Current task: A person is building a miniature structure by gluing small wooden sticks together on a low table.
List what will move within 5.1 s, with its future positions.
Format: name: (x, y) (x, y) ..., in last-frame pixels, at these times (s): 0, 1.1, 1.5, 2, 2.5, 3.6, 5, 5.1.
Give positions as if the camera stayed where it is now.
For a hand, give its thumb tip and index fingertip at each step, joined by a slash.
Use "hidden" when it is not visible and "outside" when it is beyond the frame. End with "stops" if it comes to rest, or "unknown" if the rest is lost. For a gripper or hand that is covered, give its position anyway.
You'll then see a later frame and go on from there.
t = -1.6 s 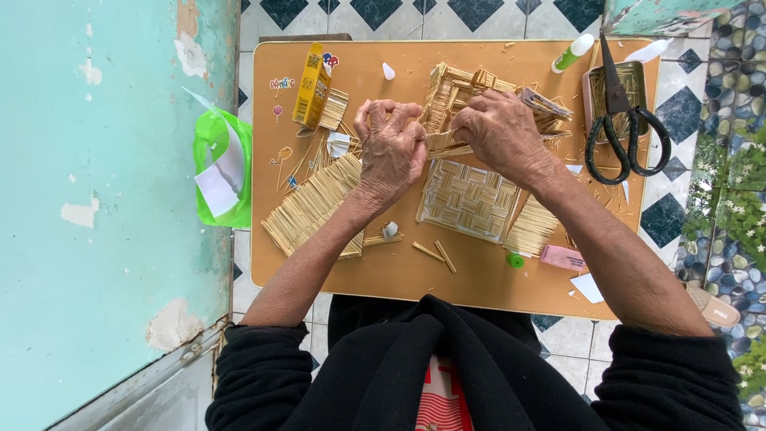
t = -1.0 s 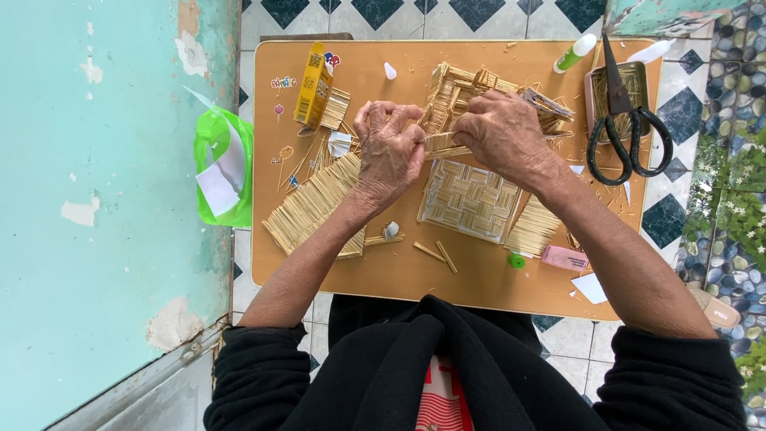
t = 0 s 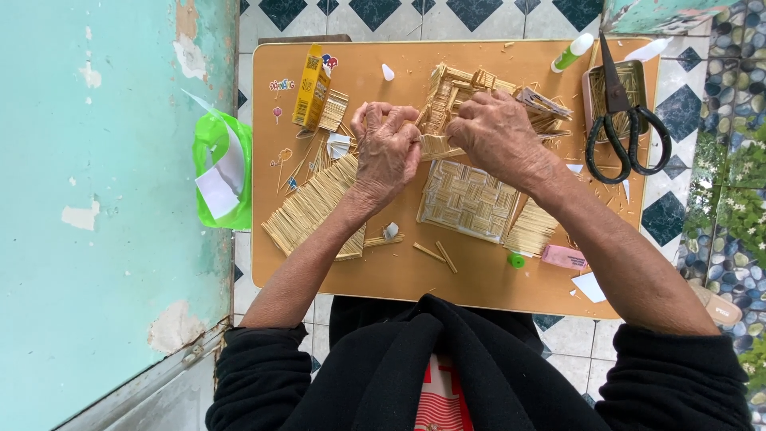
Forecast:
small rectangular stick panel: (436, 144) (441, 140) (442, 139) (444, 140) (446, 140) (453, 136) (458, 143) (458, 143)
left hand: (414, 145)/(415, 141) (416, 144)/(421, 133) (418, 140)/(424, 128) (423, 132)/(426, 133) (424, 135)/(433, 122) (433, 133)/(443, 125) (443, 135)/(453, 140) (443, 136)/(452, 141)
right hand: (452, 131)/(466, 140) (453, 133)/(465, 130) (459, 125)/(467, 127) (458, 126)/(472, 131) (459, 124)/(464, 124) (480, 152)/(479, 121) (481, 152)/(485, 134) (479, 151)/(483, 136)

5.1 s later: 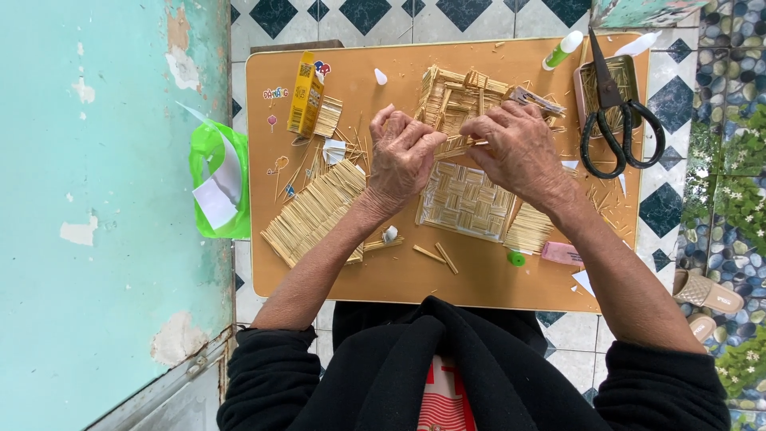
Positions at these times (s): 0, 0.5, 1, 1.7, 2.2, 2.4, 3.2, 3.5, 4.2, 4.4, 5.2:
small rectangular stick panel: (449, 144) (449, 144) (448, 144) (446, 144) (443, 144) (441, 143) (433, 148) stops
left hand: (433, 137)/(442, 141) (433, 135)/(443, 140) (434, 136)/(443, 140) (428, 141)/(442, 138) (425, 137)/(442, 123) (420, 139)/(440, 119) (418, 141)/(413, 147) (416, 139)/(411, 144) (416, 144)/(414, 148) (413, 145)/(411, 147) (402, 148)/(407, 136)
right hand: (469, 151)/(473, 136) (465, 151)/(468, 135) (468, 149)/(469, 139) (460, 140)/(464, 134) (459, 138)/(466, 136) (450, 140)/(460, 131) (452, 138)/(455, 138) (452, 134)/(454, 135) (448, 136)/(453, 135) (450, 136)/(453, 135) (453, 127)/(456, 124)

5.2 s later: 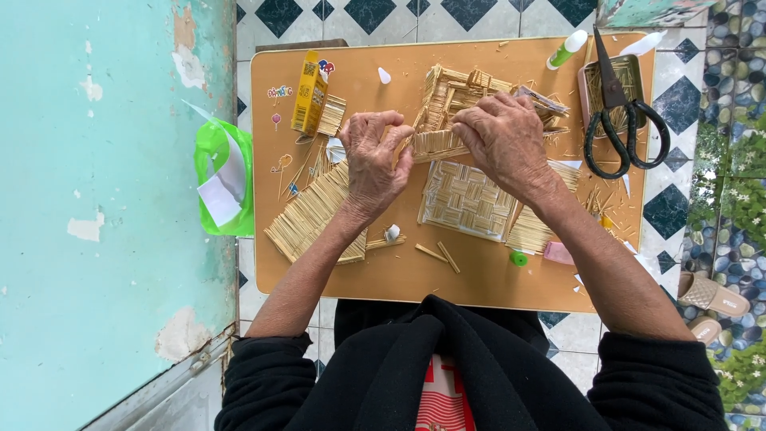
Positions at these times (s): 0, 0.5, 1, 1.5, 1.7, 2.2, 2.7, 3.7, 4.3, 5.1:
left hand: (406, 148)/(411, 135) (406, 149)/(411, 137) (416, 152)/(418, 138) (424, 147)/(426, 136) (430, 145)/(432, 131) (412, 158)/(413, 116) (404, 171)/(399, 133) (401, 168)/(401, 140) (398, 166)/(398, 140) (394, 156)/(398, 132)
right hand: (457, 127)/(460, 123) (452, 136)/(453, 132) (454, 137)/(454, 135) (453, 138)/(455, 134) (453, 140)/(456, 135) (455, 126)/(456, 123) (459, 121)/(458, 117) (554, 151)/(564, 97) (537, 149)/(543, 103) (582, 134)/(563, 95)

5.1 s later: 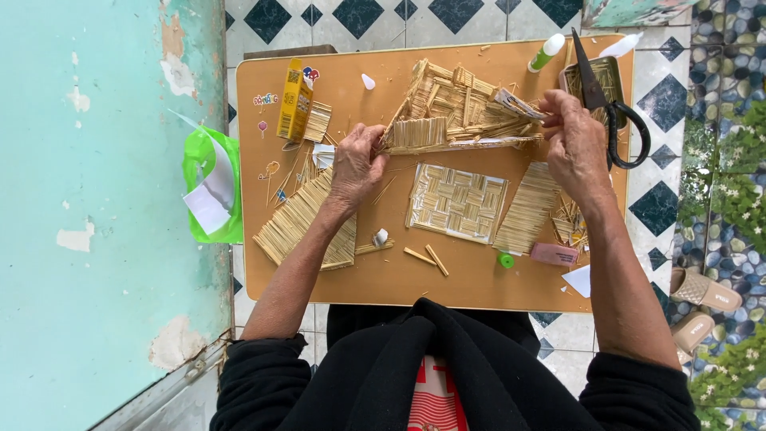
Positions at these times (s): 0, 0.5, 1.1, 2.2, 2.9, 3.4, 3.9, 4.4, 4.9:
small rectangular stick panel: (419, 133) (416, 133) (418, 119) (444, 103) (456, 92) (451, 94) (453, 85) (458, 82) (462, 69)
miniature wooden stick structure: (457, 111) (456, 112) (457, 108) (485, 107) (496, 102) stops
left hand: (384, 158)/(387, 134) (381, 154)/(384, 132) (370, 136)/(367, 106) (390, 114)/(394, 89) (400, 101)/(404, 69) (395, 94)/(399, 65) (393, 64)/(406, 38) (400, 52)/(416, 29) (410, 36)/(429, 10)
right hand: (566, 132)/(546, 94) (553, 127)/(534, 103) (551, 138)/(535, 120) (561, 161)/(553, 142) (565, 165)/(560, 147) (563, 167)/(555, 149) (559, 173)/(551, 148) (551, 169)/(545, 146) (536, 164)/(536, 138)

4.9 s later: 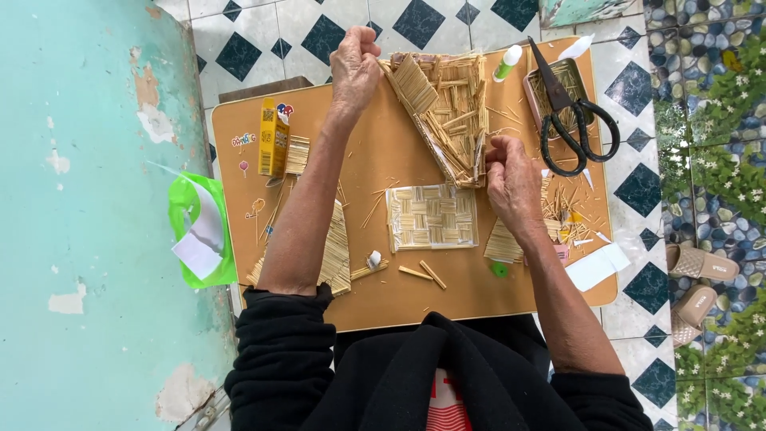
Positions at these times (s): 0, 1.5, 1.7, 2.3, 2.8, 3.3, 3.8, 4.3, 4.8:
small rectangular stick panel: (414, 85) (413, 71) (413, 71) (413, 71) (413, 71) (413, 71) (413, 71) (417, 69) (422, 53)
miniature wooden stick structure: (449, 110) (444, 104) (444, 104) (444, 104) (444, 104) (444, 104) (444, 104) (447, 104) (442, 94)
woven-pattern stick panel: (432, 217) (420, 223) (417, 222) (415, 224) (423, 225) stops
left hand: (362, 61)/(376, 34) (377, 25)/(371, 9) (372, 48)/(369, 21) (391, 154)/(400, 141) (408, 208)/(422, 203) (416, 207)/(429, 198) (402, 196)/(418, 183) (420, 146)/(412, 122) (418, 142)/(398, 106)
right hand: (498, 165)/(494, 141) (465, 208)/(465, 177) (465, 208)/(460, 183) (433, 208)/(416, 188) (448, 210)/(435, 199) (448, 212)/(437, 200) (473, 194)/(463, 174) (463, 183)/(469, 149) (442, 183)/(443, 151)

